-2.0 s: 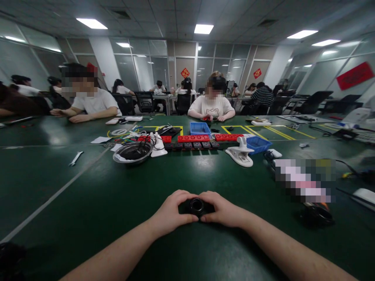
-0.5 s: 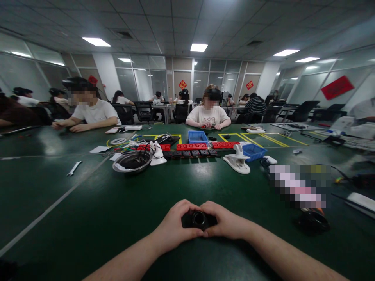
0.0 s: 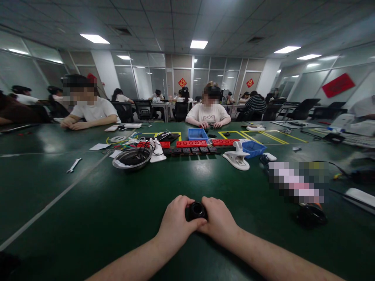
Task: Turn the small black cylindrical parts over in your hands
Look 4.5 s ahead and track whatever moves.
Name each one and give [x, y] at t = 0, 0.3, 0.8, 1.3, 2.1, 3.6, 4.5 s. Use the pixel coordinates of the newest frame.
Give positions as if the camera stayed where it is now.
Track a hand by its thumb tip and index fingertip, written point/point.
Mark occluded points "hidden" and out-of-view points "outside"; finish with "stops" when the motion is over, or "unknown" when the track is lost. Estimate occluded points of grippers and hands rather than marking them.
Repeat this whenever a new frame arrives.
left hand: [202, 221]/[195, 208] [202, 226]/[199, 209] [202, 232]/[201, 212] [202, 225]/[196, 209] [202, 231]/[202, 211] [203, 230]/[199, 210] [204, 224]/[196, 210]
right hand: [196, 223]/[203, 213] [197, 233]/[196, 211] [206, 235]/[194, 219] [196, 228]/[203, 215] [205, 234]/[197, 218] [202, 235]/[200, 218] [198, 229]/[203, 214]

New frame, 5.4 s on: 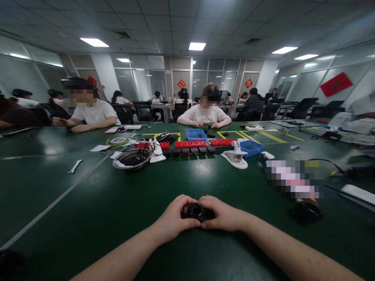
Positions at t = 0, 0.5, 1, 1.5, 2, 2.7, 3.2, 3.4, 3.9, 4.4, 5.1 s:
right hand: [202, 229]/[196, 215] [202, 228]/[199, 215] [194, 227]/[195, 205] [204, 228]/[194, 211] [203, 227]/[197, 213] [198, 230]/[197, 212] [200, 227]/[198, 214] [201, 226]/[197, 213] [198, 225]/[202, 213] [198, 232]/[195, 210] [201, 226]/[198, 214]

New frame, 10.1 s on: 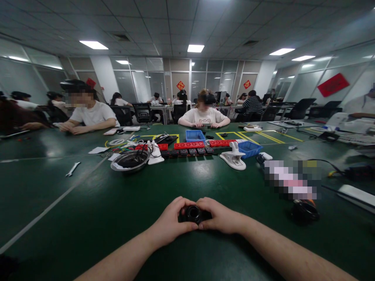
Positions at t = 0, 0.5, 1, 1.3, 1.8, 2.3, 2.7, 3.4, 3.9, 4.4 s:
right hand: [199, 230]/[194, 217] [198, 233]/[200, 216] [193, 235]/[193, 212] [197, 232]/[196, 216] [197, 231]/[196, 217] [198, 231]/[198, 217] [193, 230]/[199, 214] [201, 233]/[195, 218] [201, 233]/[195, 218] [194, 228]/[199, 212]

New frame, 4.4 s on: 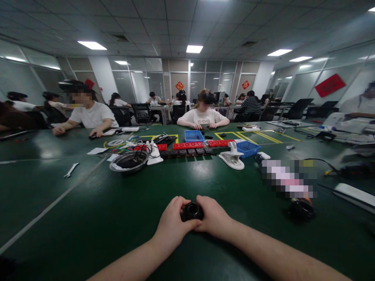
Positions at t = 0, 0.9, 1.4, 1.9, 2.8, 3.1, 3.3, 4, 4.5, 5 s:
right hand: [193, 227]/[197, 212] [198, 229]/[193, 215] [198, 228]/[193, 215] [191, 224]/[196, 210] [197, 231]/[195, 216] [196, 230]/[195, 215] [196, 231]/[197, 215] [199, 232]/[194, 215] [197, 232]/[194, 216] [192, 226]/[197, 211]

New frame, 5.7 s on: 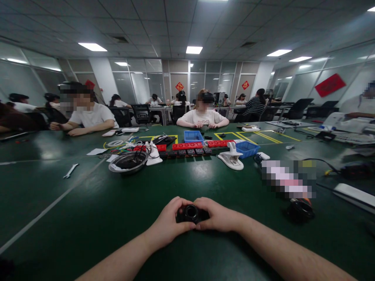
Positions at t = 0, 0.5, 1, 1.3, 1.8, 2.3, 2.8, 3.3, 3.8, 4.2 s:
left hand: [194, 226]/[194, 208] [193, 226]/[194, 208] [194, 217]/[188, 206] [193, 224]/[191, 208] stops
right hand: [197, 231]/[191, 217] [196, 230]/[192, 217] [190, 221]/[195, 211] [191, 231]/[190, 211] [194, 231]/[192, 216] [194, 230]/[194, 216] [189, 228]/[191, 208] [195, 230]/[192, 215] [194, 230]/[194, 216] [191, 225]/[197, 213]

